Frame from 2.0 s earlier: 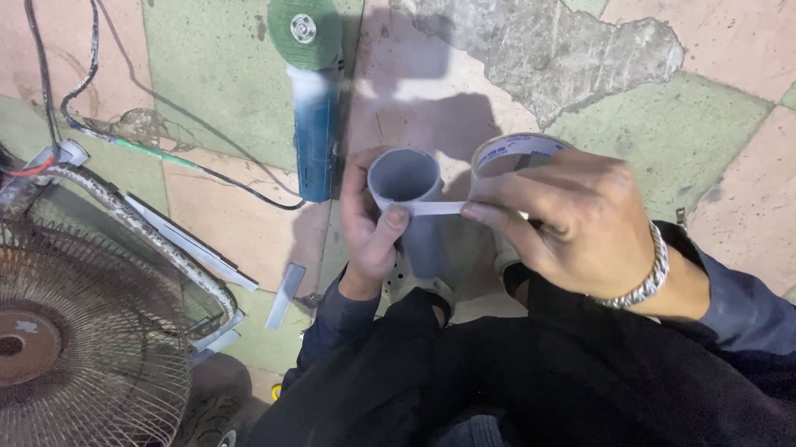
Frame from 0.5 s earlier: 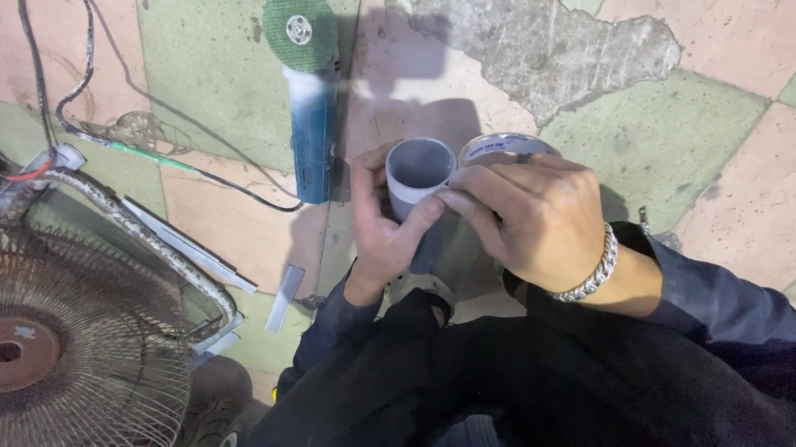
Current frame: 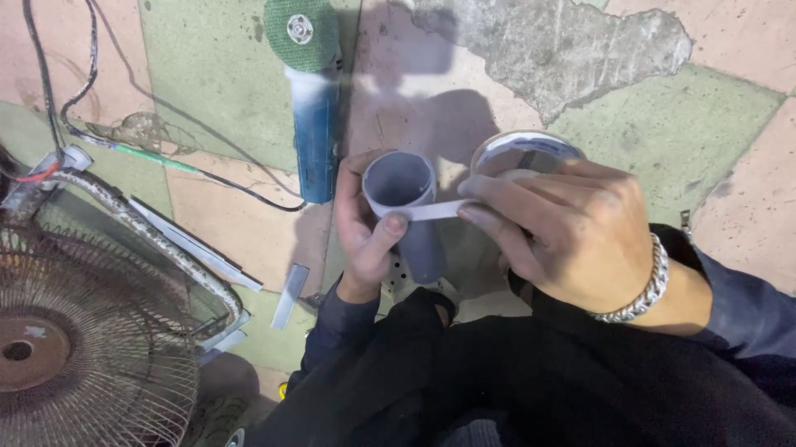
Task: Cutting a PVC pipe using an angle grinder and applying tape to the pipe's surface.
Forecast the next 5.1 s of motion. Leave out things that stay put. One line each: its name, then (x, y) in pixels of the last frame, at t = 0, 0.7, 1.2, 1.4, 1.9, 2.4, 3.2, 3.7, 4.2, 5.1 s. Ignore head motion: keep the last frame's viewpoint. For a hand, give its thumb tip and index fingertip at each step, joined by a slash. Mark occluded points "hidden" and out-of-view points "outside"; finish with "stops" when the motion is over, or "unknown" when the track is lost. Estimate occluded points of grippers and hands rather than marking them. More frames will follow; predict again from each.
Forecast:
grey PVC pipe: (408, 211) (418, 224) (415, 201) (417, 204) (423, 231) (406, 185) (443, 133) (422, 125) (407, 139) (407, 139)
roll of masking tape: (526, 165) (515, 161) (500, 158) (496, 162) (491, 156) (608, 64) (599, 53) stops
blue angle grinder with green disc: (311, 99) (311, 99) (311, 99) (311, 99) (311, 99) (311, 99) (311, 99) (311, 99) (315, 83) (567, 143)
left hand: (404, 215)/(385, 153) (401, 237)/(405, 165) (431, 201)/(401, 140) (436, 205)/(414, 146) (427, 196)/(425, 150) (419, 134)/(410, 117) (357, 133)/(329, 118) (424, 172)/(389, 132) (350, 149)/(305, 122) (513, 277)/(504, 189)
right hand: (475, 201)/(478, 187) (463, 198)/(467, 192) (451, 187)/(455, 186) (451, 189)/(442, 182) (449, 198)/(447, 201) (570, 78)/(549, 56) (427, 153)/(444, 138) (440, 141)/(459, 109) (459, 108)/(483, 74) (580, 141)/(547, 127)

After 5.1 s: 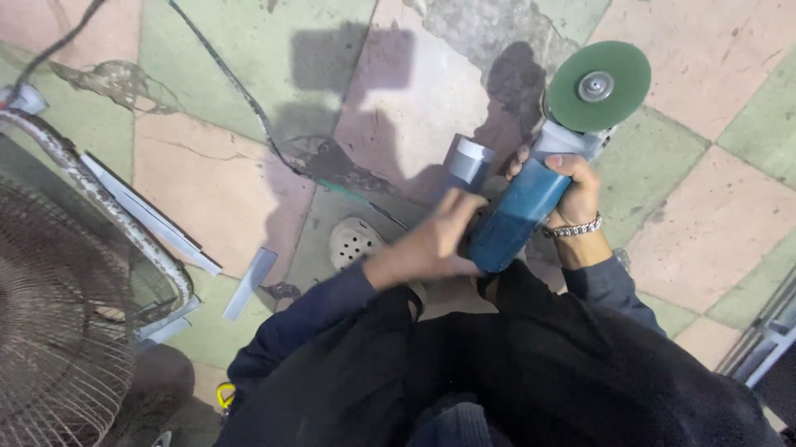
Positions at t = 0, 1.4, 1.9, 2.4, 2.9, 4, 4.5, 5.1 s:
grey PVC pipe: (461, 176) (431, 89) (426, 90) (425, 89) (425, 89) (428, 95) (425, 109) (426, 102)
blue angle grinder with green disc: (553, 161) (531, 131) (529, 133) (529, 131) (529, 128) (521, 118) (529, 111) (520, 148)
left hand: (489, 280)/(487, 201) (409, 118)/(408, 71) (404, 116)/(407, 73) (406, 115)/(408, 73) (403, 114)/(407, 75) (408, 113)/(411, 73) (437, 140)/(419, 80) (425, 126)/(414, 69)
right hand: (560, 164)/(531, 150) (521, 155)/(531, 140) (520, 154)/(531, 138) (519, 153)/(529, 132) (520, 149)/(532, 130) (510, 138)/(522, 126) (523, 136)/(530, 113) (512, 171)/(523, 147)

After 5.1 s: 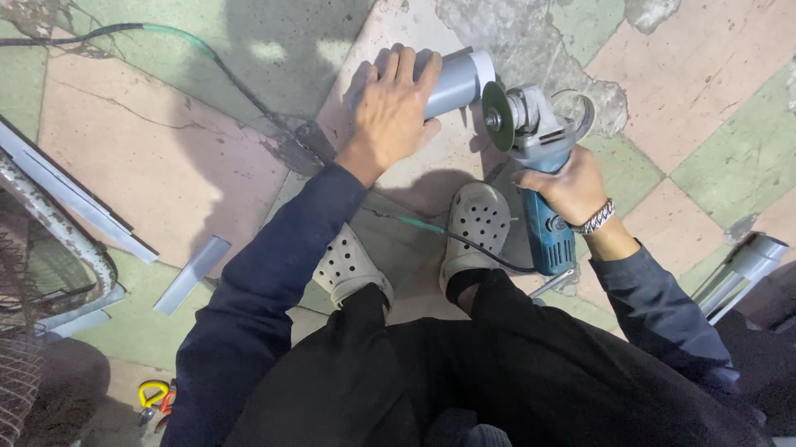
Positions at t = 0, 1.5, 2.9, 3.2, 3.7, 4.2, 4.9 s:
grey PVC pipe: (433, 89) (431, 90) (422, 102) stops
blue angle grinder with green disc: (540, 161) (538, 151) (552, 137) (543, 161) (534, 167) (534, 157) (534, 152)
left hand: (429, 117)/(431, 51) (433, 119)/(434, 57) (426, 124)/(434, 74) (424, 121)/(425, 61) (429, 123)/(429, 64) (428, 126)/(431, 68) (430, 127)/(435, 71)
right hand: (520, 181)/(532, 157) (516, 169)/(528, 151) (528, 159)/(540, 136) (519, 182)/(537, 160) (513, 186)/(528, 161) (512, 178)/(526, 151) (510, 170)/(522, 151)

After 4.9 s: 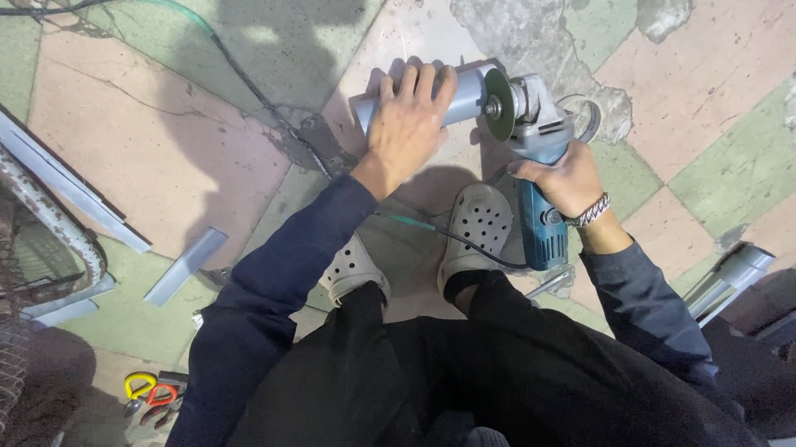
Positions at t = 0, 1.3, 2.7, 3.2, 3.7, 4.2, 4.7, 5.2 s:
grey PVC pipe: (427, 99) (348, 22) (272, 35) (277, 39) stops
blue angle grinder with green disc: (540, 153) (522, 124) (422, 77) (416, 80) (416, 79) (412, 70) stops
left hand: (436, 124)/(445, 66) (361, 43)/outside (288, 61)/outside (296, 57)/outside (293, 57)/outside (287, 55)/outside (291, 59)/outside (280, 54)/outside
right hand: (516, 170)/(527, 151) (504, 145)/(514, 130) (406, 103)/(420, 85) (396, 108)/(412, 87) (397, 108)/(413, 82) (395, 98)/(408, 85) (395, 96)/(407, 81) (393, 90)/(410, 76)

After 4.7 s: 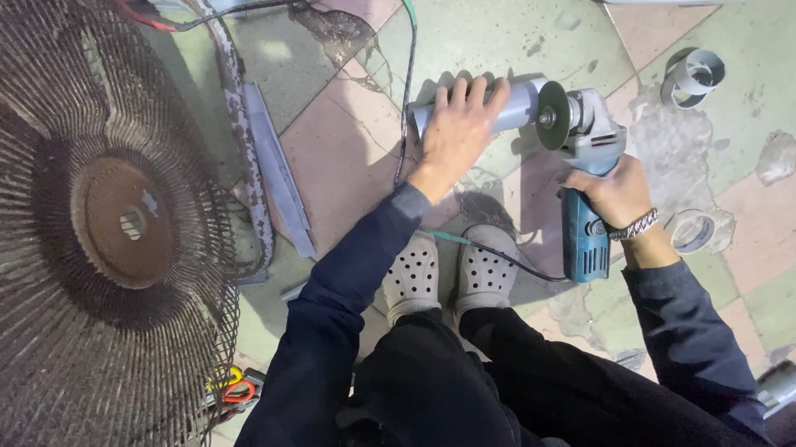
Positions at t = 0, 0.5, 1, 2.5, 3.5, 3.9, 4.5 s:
grey PVC pipe: (480, 109) (479, 112) (478, 119) (480, 116) (476, 122) (489, 103) (469, 82)
blue angle grinder with green disc: (590, 165) (588, 162) (593, 158) (584, 179) (581, 179) (603, 195) (619, 202)
left hand: (482, 124)/(496, 75) (475, 118)/(494, 78) (483, 131)/(492, 80) (490, 128)/(498, 86) (485, 128)/(498, 90) (513, 102)/(485, 54) (527, 284)/(554, 234)
right hand: (568, 181)/(578, 172) (567, 176)/(578, 168) (571, 173)/(581, 161) (562, 197)/(573, 182) (556, 194)/(568, 183) (584, 199)/(578, 191) (606, 188)/(596, 175)

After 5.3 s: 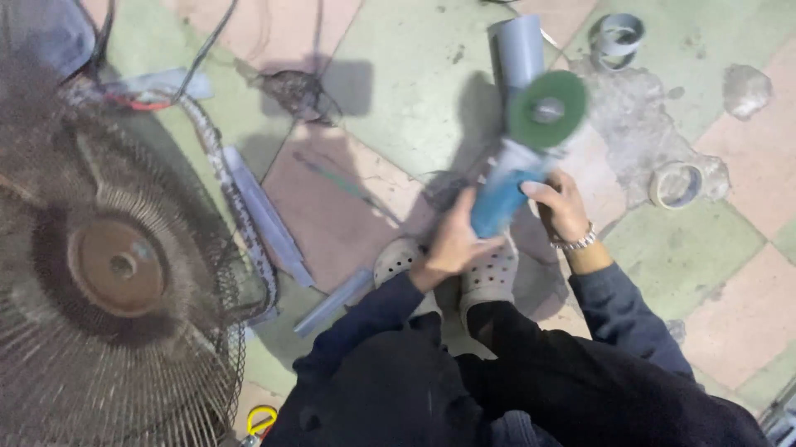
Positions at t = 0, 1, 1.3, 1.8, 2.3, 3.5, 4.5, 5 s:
grey PVC pipe: (520, 65) (618, 127) (608, 157) (645, 164) (639, 163) outside stops
blue angle grinder with green disc: (522, 159) (379, 105) stops
taped PVC ring: hidden (510, 186) (520, 111) hidden hidden hidden hidden hidden
wide grey PVC ring: (619, 34) (619, 34) (619, 34) (619, 34) (619, 34) (619, 34) (619, 34) (656, 38)
left hand: (507, 240)/(485, 192) (501, 215)/(518, 185) (536, 138)/(524, 124) (574, 169)/(575, 151) (541, 161)/(544, 148) (505, 158)/(493, 154) (500, 166)/(494, 162) (509, 184)/(504, 182)
right hand: (527, 187)/(531, 183) (593, 177)/(578, 174) (548, 211)/(558, 183) (548, 210)/(599, 187) (545, 208)/(588, 172) (539, 133)/(572, 125) (680, 11)/(685, 23) (660, 60)/(693, 8)

